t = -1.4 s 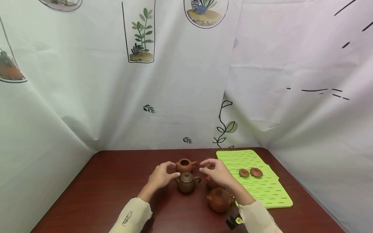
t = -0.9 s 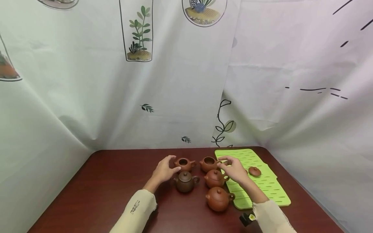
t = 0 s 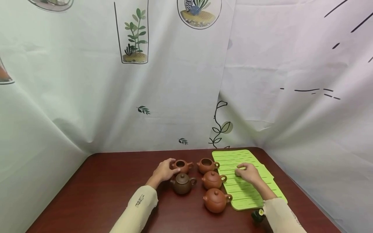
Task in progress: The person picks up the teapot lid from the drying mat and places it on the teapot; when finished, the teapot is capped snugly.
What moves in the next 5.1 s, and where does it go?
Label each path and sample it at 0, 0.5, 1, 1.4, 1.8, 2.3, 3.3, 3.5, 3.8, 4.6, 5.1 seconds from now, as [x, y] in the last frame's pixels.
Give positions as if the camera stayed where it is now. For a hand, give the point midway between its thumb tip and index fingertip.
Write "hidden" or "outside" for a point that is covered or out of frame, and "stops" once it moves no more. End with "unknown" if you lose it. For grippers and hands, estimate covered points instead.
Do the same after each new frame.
small reddish-brown clay teapot lid: [238, 172] [239, 173] [238, 173] [237, 173] [236, 173] [234, 172] [224, 168] [223, 168] [220, 167] [213, 166] [208, 165]
right hand: [235, 171] [238, 174] [238, 175] [237, 175] [236, 175] [234, 173] [223, 170] [222, 170] [220, 169] [212, 168] [207, 167]

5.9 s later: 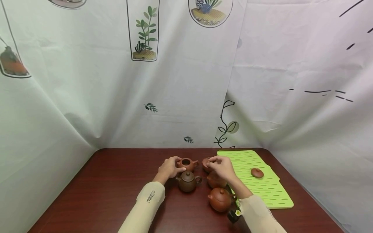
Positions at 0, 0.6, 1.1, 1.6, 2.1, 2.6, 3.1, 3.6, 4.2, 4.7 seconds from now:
small reddish-brown clay teapot lid: [206, 162] [201, 161] [196, 161] [193, 161] [189, 160] [187, 160] stops
right hand: [205, 165] [199, 164] [195, 163] [190, 163] [187, 162] [185, 162] stops

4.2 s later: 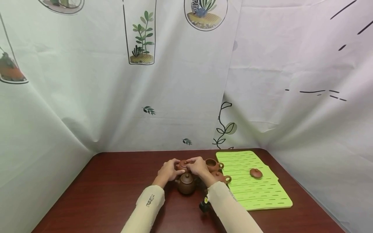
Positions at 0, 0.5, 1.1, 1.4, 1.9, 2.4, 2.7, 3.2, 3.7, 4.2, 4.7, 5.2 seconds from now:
left hand: [179, 168] [179, 168] [179, 168] [179, 168] [179, 168] [179, 168] [179, 168] [179, 168] [180, 168] [180, 171] [194, 162] [205, 161]
right hand: [183, 166] [183, 166] [185, 167] [185, 167] [185, 168] [186, 168] [186, 168] [186, 167] [190, 165] [201, 165] [218, 166] [236, 168]

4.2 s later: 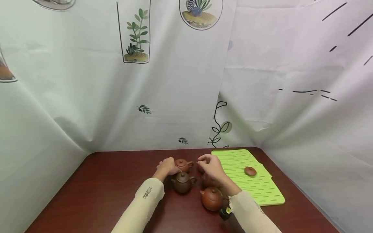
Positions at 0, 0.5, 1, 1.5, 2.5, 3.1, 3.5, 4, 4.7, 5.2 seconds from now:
larger reddish-brown clay teapot lid: [250, 171] [250, 171] [250, 171] [250, 171] [249, 172] [238, 169] [230, 166] [220, 162] [213, 160] [209, 159]
left hand: [176, 170] [190, 161] [201, 160] [201, 162] [201, 165] stops
right hand: [196, 164] [213, 165] [231, 166] [242, 169] [249, 172] [238, 169] [228, 166] [219, 163] [212, 161] [207, 159]

